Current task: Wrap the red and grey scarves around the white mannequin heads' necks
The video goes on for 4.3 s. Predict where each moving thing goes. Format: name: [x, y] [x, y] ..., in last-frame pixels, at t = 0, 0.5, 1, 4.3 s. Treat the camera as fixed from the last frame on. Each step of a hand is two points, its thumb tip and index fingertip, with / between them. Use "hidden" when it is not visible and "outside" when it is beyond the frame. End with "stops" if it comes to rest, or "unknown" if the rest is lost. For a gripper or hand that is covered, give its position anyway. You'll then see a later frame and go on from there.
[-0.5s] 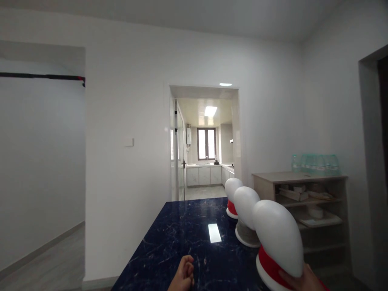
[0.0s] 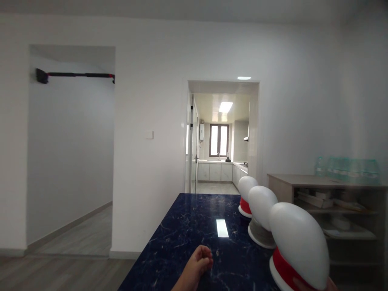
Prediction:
white mannequin head: [272, 238] [246, 233] [204, 208] [210, 210]
bright red scarf: [266, 268] [242, 264] [237, 240] [263, 277]
left hand: [211, 260]/[209, 254] [234, 282]/[227, 239] [211, 223]/[200, 211] outside

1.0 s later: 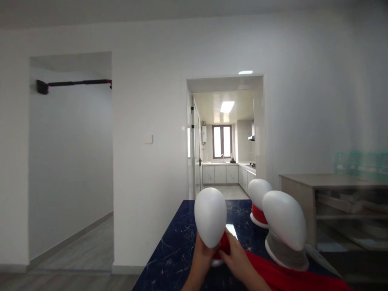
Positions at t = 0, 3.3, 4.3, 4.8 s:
white mannequin head: [210, 221] [218, 224] stops
bright red scarf: [255, 264] hidden hidden outside
left hand: [220, 239]/[207, 222] outside [225, 253]/[222, 228] [187, 203]/[180, 199]
right hand: [223, 250]/[221, 225] outside outside/[225, 266] [248, 237]/[246, 241]

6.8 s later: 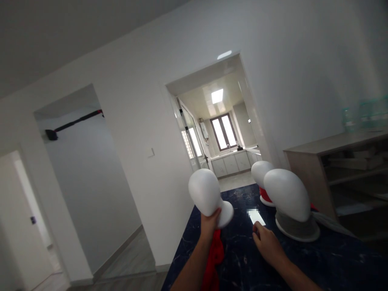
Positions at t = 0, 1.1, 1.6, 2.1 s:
white mannequin head: [207, 196] [190, 207] stops
white mannequin head: [288, 199] [288, 199] [288, 199] [272, 204]
grey scarf: [298, 226] [298, 226] [298, 226] [283, 234]
left hand: [220, 209]/[210, 203] [197, 227]/[189, 224] [218, 245]/[211, 232] [276, 262]/[252, 230]
right hand: [255, 233]/[254, 234] [252, 232]/[250, 232] [324, 206]/[319, 200] [298, 226]/[287, 217]

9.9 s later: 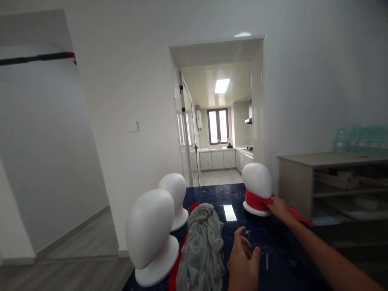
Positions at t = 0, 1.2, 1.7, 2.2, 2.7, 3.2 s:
white mannequin head: [258, 185] [251, 218] stops
coral red scarf: [264, 204] [253, 282] outside outside [200, 250] [210, 232]
left hand: [255, 249]/[245, 230] [255, 251]/[232, 223] [251, 258]/[239, 236] unknown

